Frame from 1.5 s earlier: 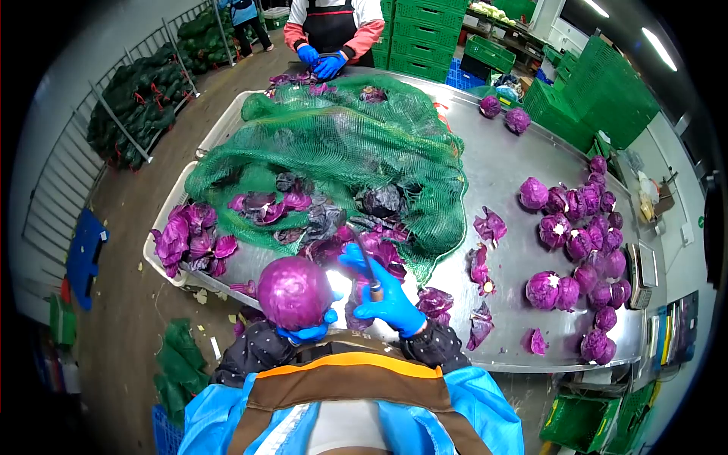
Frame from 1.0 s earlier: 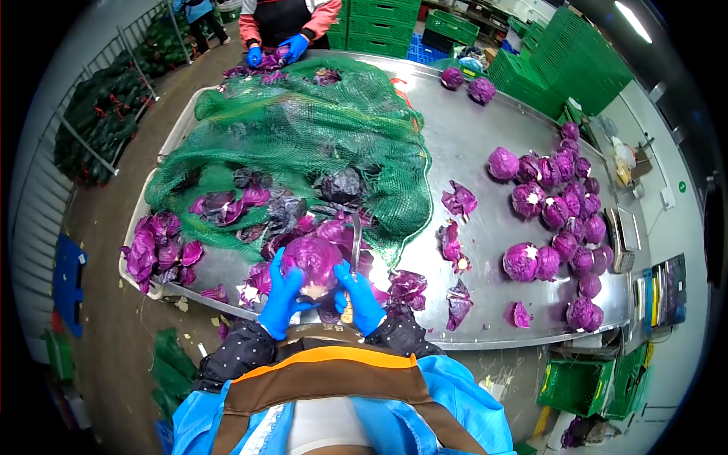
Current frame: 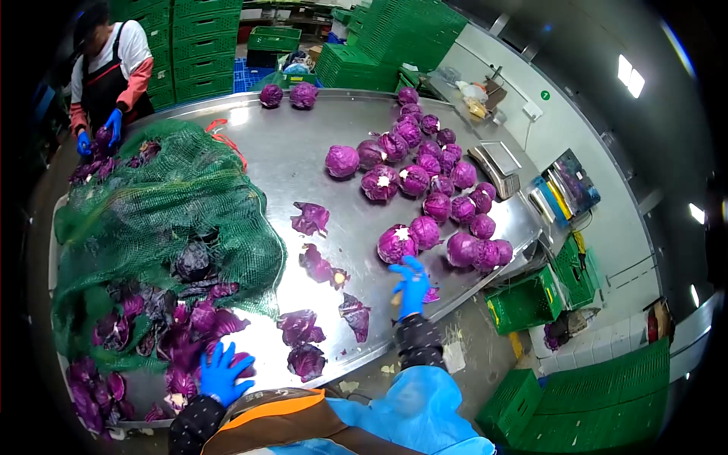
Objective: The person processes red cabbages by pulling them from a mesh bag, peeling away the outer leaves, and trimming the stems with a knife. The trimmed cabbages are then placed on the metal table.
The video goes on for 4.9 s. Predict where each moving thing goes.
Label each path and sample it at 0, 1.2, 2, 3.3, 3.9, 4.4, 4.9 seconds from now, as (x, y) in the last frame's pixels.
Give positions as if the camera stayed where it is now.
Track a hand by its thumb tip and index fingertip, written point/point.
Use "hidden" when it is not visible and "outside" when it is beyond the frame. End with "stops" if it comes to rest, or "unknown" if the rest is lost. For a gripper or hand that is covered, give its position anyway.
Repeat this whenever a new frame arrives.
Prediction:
curved knife with wooden handle: (397, 296) (282, 274) (280, 291) (238, 349) (220, 337) (220, 342) (239, 322)
red cabbage: hidden (106, 268) (186, 362) (207, 374) (208, 355) (209, 352) (211, 364)
green mesh bag: (159, 222) (141, 223) (127, 239) stops
left hand: (252, 390)/(249, 363) (99, 238)/(95, 233) (202, 378)/(170, 337) (231, 394)/(176, 358) (232, 380)/(190, 342) (232, 369)/(187, 344) (229, 389)/(188, 351)
right hand: (402, 272)/(405, 260) (271, 296)/(271, 295) (266, 292)/(268, 293) (251, 361)/(248, 351) (219, 357)/(208, 328) (224, 352)/(215, 326) (241, 333)/(245, 323)

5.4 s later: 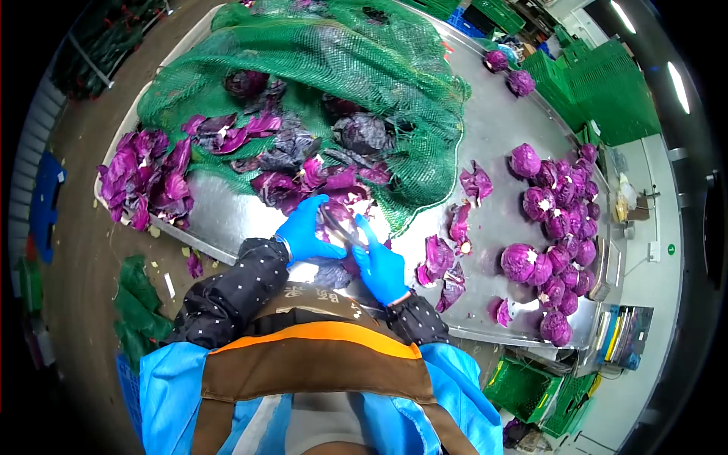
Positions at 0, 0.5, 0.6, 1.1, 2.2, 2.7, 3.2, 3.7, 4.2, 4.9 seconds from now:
curved knife with wooden handle: (342, 231) (345, 200) (341, 191) (331, 214) (323, 199) (344, 193) (318, 214) (319, 201) (318, 215) (333, 213)
red cabbage: (336, 224) (337, 225) (335, 226) (303, 228) (317, 214) (297, 238) (290, 240) (293, 232) (299, 228) (279, 236)
left hand: (340, 255)/(324, 196) (342, 259)/(319, 198) (342, 265)/(319, 204) (296, 267)/(266, 253) (330, 239)/(299, 185) (309, 273)/(274, 215) (270, 242)/(256, 221) (283, 250)/(280, 184) (310, 258)/(277, 202) (289, 269)/(253, 204)
right hand: (355, 252)/(366, 220) (350, 224)/(359, 199) (350, 212)/(357, 196) (318, 245)/(335, 213) (335, 216)/(346, 195) (338, 199)/(346, 189) (296, 257)/(309, 218) (310, 240)/(309, 216) (322, 234)/(328, 213) (323, 223)/(334, 198)

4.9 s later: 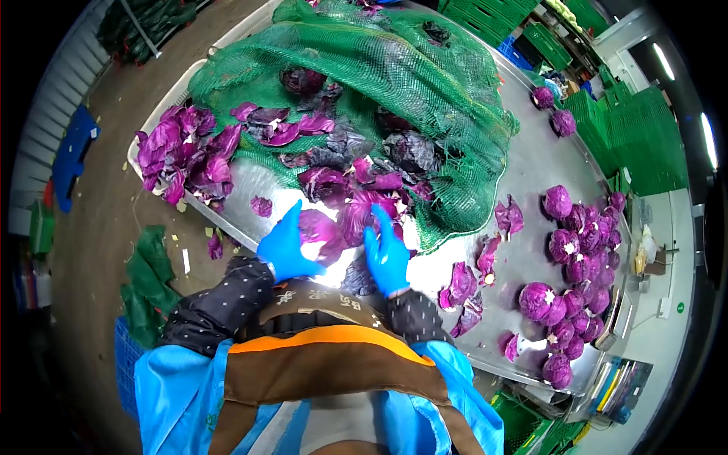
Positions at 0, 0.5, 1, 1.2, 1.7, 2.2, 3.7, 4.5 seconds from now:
curved knife with wooden handle: (374, 225) (344, 236) (350, 242) (347, 241) (349, 233) (372, 209) (365, 232) (357, 242)
red cabbage: (317, 238) (337, 226) (336, 229) (336, 229) (339, 229) (339, 239) (297, 231) (307, 236)
left hand: (321, 272)/(297, 201) (349, 257)/(313, 197) (348, 258)/(313, 200) (348, 257)/(315, 200) (350, 256)/(315, 202) (338, 266)/(320, 198) (300, 261)/(296, 201) (296, 215)/(314, 218)
right hand: (363, 233)/(377, 211) (353, 258)/(367, 230) (359, 261)/(371, 235) (354, 262)/(368, 233) (350, 247)/(363, 224) (365, 230)/(377, 218) (339, 244)/(359, 216) (330, 263)/(355, 217)

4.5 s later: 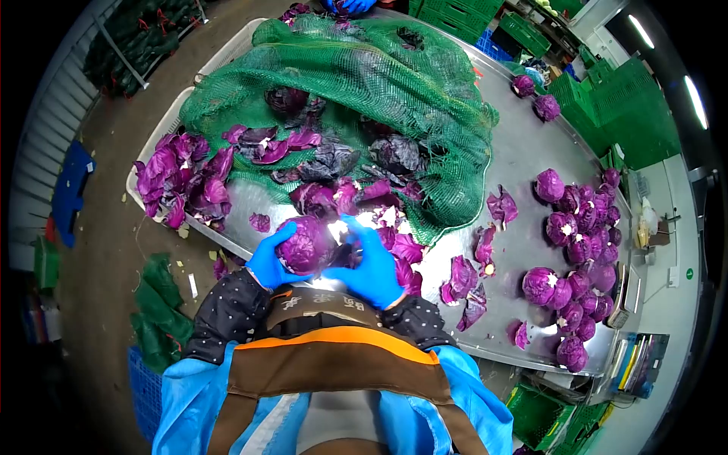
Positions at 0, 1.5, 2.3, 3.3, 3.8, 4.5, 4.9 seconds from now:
curved knife with wooden handle: (350, 245) (340, 227) (389, 246) (376, 252) (388, 241) (343, 270) (377, 210)
red cabbage: (304, 245) (379, 244) (371, 262) (338, 267) (350, 270) (405, 219) (423, 229)
left hand: (291, 225)/(309, 228) (295, 237)/(309, 232) (346, 293)/(332, 230) (323, 271)/(333, 249) (321, 244)/(302, 203) (337, 276)/(315, 219) (337, 282)/(316, 227)
right hand: (327, 267)/(346, 221) (330, 253)/(341, 223) (387, 265)/(373, 273) (376, 263)/(361, 279) (391, 267)/(368, 264) (353, 277)/(352, 249) (373, 236)/(381, 222)

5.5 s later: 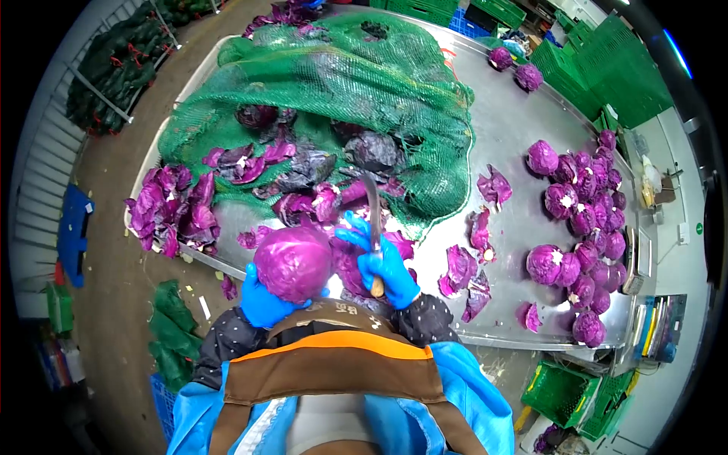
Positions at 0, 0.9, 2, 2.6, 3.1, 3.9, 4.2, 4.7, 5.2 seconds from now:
curved knife with wooden handle: (375, 231) (545, 322) (158, 180) (282, 211) (277, 248) (256, 237) (271, 243) (250, 222) (259, 227)
red cabbage: (293, 263) (569, 311) hidden (567, 303) stops
dark red cabbage: (256, 116) hidden hidden (237, 108) (209, 147) (228, 216) (225, 218) (234, 218) (236, 221)
bunch of loose cabbage leaves: (341, 233) (341, 233) (150, 174) (162, 182) (162, 182) hidden hidden hidden hidden
left hand: (253, 264)/(294, 243) (408, 311)/(436, 273) (154, 193)/(152, 166) (250, 125)/(234, 99) (207, 177)/(227, 136) (233, 245)/(229, 191) (229, 249)/(230, 192) (240, 239)/(251, 188) (240, 242)/(253, 191)
right hand: (360, 260)/(353, 222) (567, 321)/(560, 317) (162, 190)/(159, 173) (258, 228)/(266, 220) (258, 267)/(266, 262) (254, 254)/(260, 247) (271, 255)/(276, 253) (251, 235)/(270, 211) (249, 234)/(267, 219)

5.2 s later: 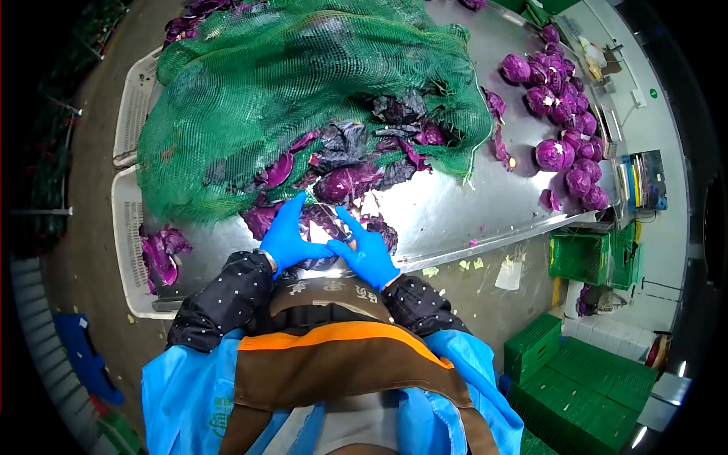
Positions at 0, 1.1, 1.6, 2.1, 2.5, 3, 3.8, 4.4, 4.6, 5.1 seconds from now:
curved knife with wooden handle: (339, 225) (420, 155) (366, 217) (330, 220) (341, 202) (363, 172) (341, 197) (366, 170) (341, 228) (359, 189)
dark red cabbage: (317, 233) (306, 242) (315, 223) (319, 221) (325, 226) (312, 227) (327, 210) (330, 218) (333, 221) (338, 226)
left hand: (330, 251)/(303, 193) (316, 263)/(282, 221) (332, 254)/(295, 197) (338, 246)/(295, 193) (341, 254)/(308, 194) (325, 253)/(288, 204) (343, 240)/(315, 177) (343, 259)/(307, 189) (347, 255)/(310, 191) (349, 262)/(315, 198)
right hand: (335, 238)/(339, 213) (402, 177)/(402, 171) (363, 255)/(377, 215) (344, 237)/(349, 211) (346, 222)/(352, 195) (359, 181)/(369, 174) (345, 213)/(350, 189) (356, 190)/(368, 178) (356, 244)/(367, 216) (357, 218)/(370, 204)

